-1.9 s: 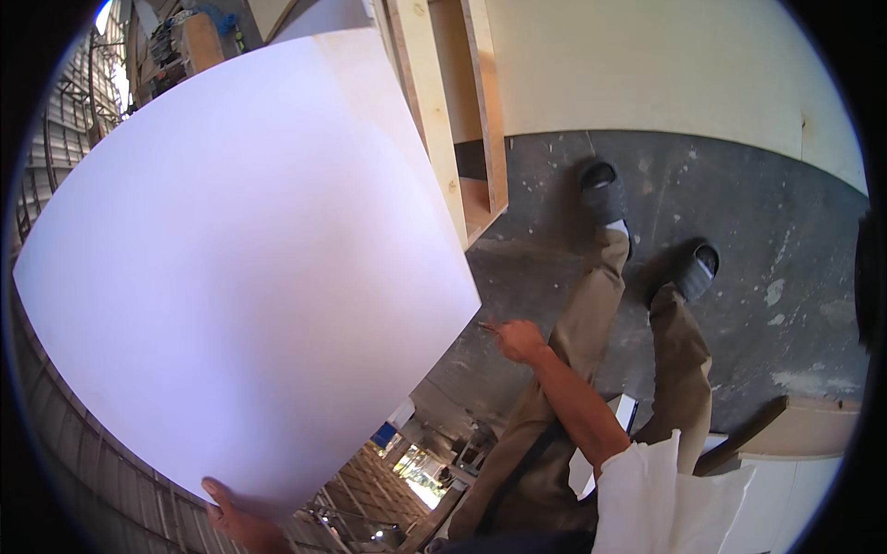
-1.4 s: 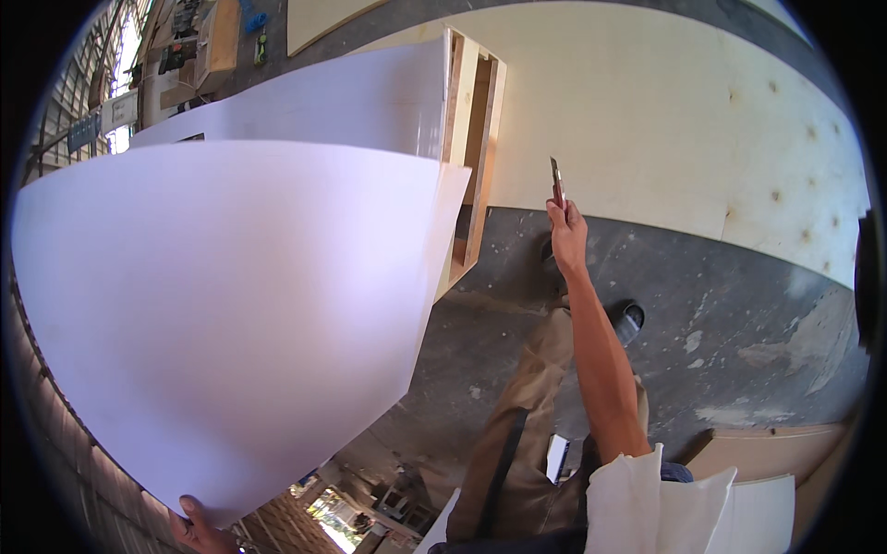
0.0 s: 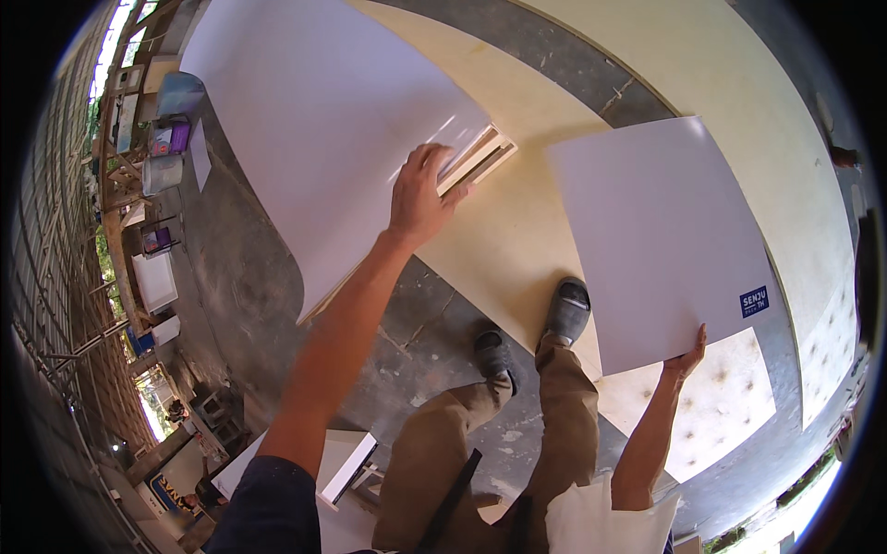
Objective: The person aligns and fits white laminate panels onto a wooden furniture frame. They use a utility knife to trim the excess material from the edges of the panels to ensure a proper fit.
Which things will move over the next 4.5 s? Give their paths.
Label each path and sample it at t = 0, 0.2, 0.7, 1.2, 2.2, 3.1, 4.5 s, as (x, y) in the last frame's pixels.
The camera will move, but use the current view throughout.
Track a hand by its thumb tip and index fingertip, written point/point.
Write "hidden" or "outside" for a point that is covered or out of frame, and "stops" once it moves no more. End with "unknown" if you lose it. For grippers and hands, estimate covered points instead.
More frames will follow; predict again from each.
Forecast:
white laminate offcut with blue label: (663, 242) (647, 238) (642, 228) (646, 230) (639, 224) stops
red utility knife: (700, 341) (690, 340) (681, 328) (678, 322) (698, 337) (628, 255) (548, 253)
large white laminate sheet: (312, 125) (312, 125) (312, 125) (312, 125) (312, 125) (312, 125) (305, 186)
narrow white laminate strip: hidden hidden (447, 87) (449, 81) (452, 93) (567, 72) (568, 45)
left hand: (469, 183)/(450, 156) (474, 151)/(465, 143) (472, 121)/(468, 122) (477, 130)/(482, 122) (465, 140)/(455, 142) (502, 197)/(485, 195) (326, 296)/(317, 299)
right hand: (703, 327)/(695, 314) (693, 327)/(687, 315) (684, 320)/(681, 313) (683, 317)/(680, 312) (692, 328)/(697, 330) (621, 260)/(625, 259) (536, 229)/(535, 214)

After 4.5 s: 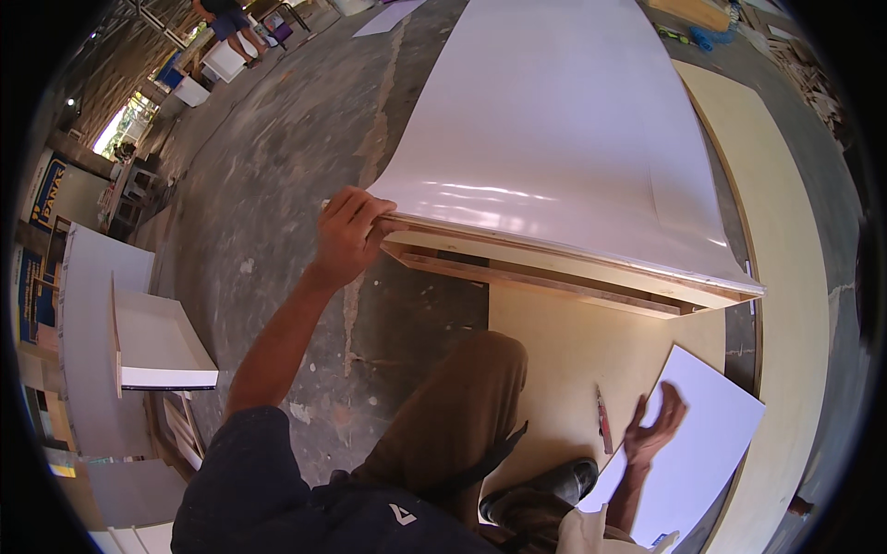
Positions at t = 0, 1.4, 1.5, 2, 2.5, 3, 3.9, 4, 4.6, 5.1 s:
large white laminate sheet: (554, 111) (572, 107) (577, 106) (602, 120) (623, 108) (634, 112) (619, 115) (622, 111) (618, 102) (636, 112)
left hand: (401, 221)/(392, 209) (366, 219)/(360, 202) (349, 213)/(340, 199) (409, 161)/(400, 148) (637, 198)/(664, 139) (633, 194)/(673, 155) (634, 200)/(669, 153) (636, 199)/(668, 152) (636, 178)/(629, 126) (627, 186)/(673, 151)
right hand: (642, 397)/(659, 383) (684, 282)/(696, 265) (717, 289)/(729, 274) (721, 290)/(746, 280) (714, 285)/(739, 279) (713, 289)/(736, 279) (712, 294)/(735, 280) (712, 292)/(735, 279) (711, 284)/(735, 279) (708, 287)/(751, 255)

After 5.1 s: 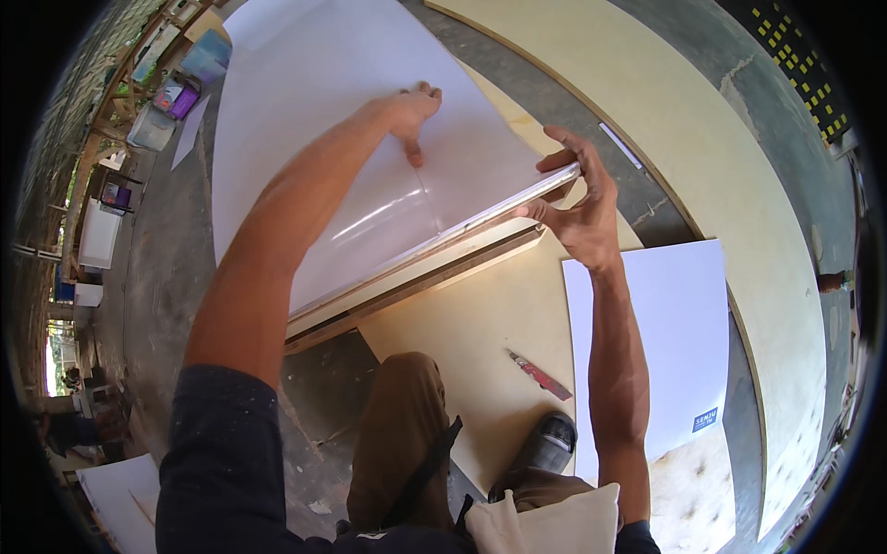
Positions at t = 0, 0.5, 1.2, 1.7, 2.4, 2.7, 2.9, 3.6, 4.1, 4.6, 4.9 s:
large white laminate sheet: (340, 104) (340, 100) (332, 132) (324, 122) (320, 119) (320, 119) (321, 116) (319, 107) (323, 104) (310, 93) (310, 93)
left hand: (404, 161)/(434, 88) (407, 155)/(461, 74) (430, 181)/(356, 147) (435, 169)/(361, 147) (437, 171)/(362, 141) (432, 162)/(365, 124) (435, 165)/(371, 128) (433, 167)/(411, 104) (425, 166)/(415, 100) (417, 154)/(401, 102) (371, 163)/(362, 182)
right hand: (508, 209)/(543, 132) (544, 131)/(551, 159) (431, 178)/(492, 114) (439, 189)/(494, 117) (440, 190)/(499, 116) (439, 192)/(495, 119) (438, 192)/(496, 119) (437, 190)/(487, 115) (430, 181)/(478, 114) (456, 130)/(483, 96) (631, 119)/(641, 139)

